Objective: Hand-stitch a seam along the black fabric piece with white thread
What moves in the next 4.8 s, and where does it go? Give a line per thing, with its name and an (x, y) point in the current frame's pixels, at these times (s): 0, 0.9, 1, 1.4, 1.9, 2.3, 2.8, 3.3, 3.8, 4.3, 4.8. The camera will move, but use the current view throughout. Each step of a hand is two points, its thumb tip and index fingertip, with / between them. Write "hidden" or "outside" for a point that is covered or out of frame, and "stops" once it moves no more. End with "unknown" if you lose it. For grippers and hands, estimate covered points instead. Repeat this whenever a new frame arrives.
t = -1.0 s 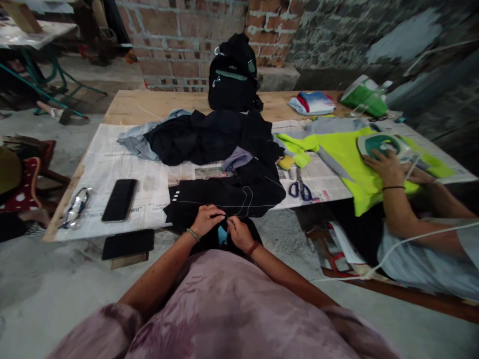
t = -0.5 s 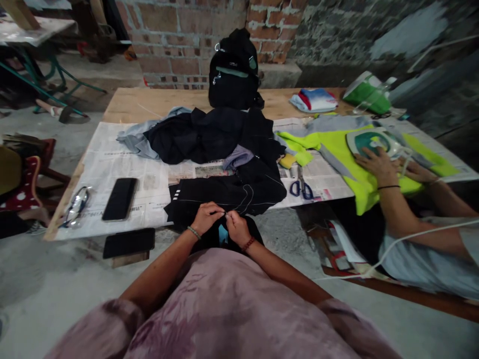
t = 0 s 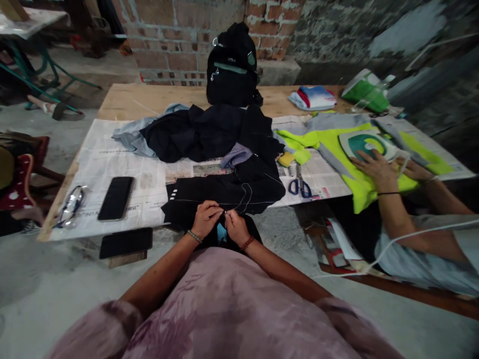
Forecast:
needle with white thread: (225, 211) (226, 212) (226, 211) (226, 211) (226, 212) (226, 213) (225, 212) (246, 202) (225, 205) stops
right hand: (226, 215)/(224, 219) (227, 216)/(225, 220) (227, 217)/(225, 219) (228, 215)/(227, 221) (227, 214)/(226, 218) (227, 217)/(225, 219) (228, 214)/(226, 220) (248, 205)/(244, 203) (225, 204)/(224, 207) (224, 203)/(225, 204) (226, 200)/(228, 201)

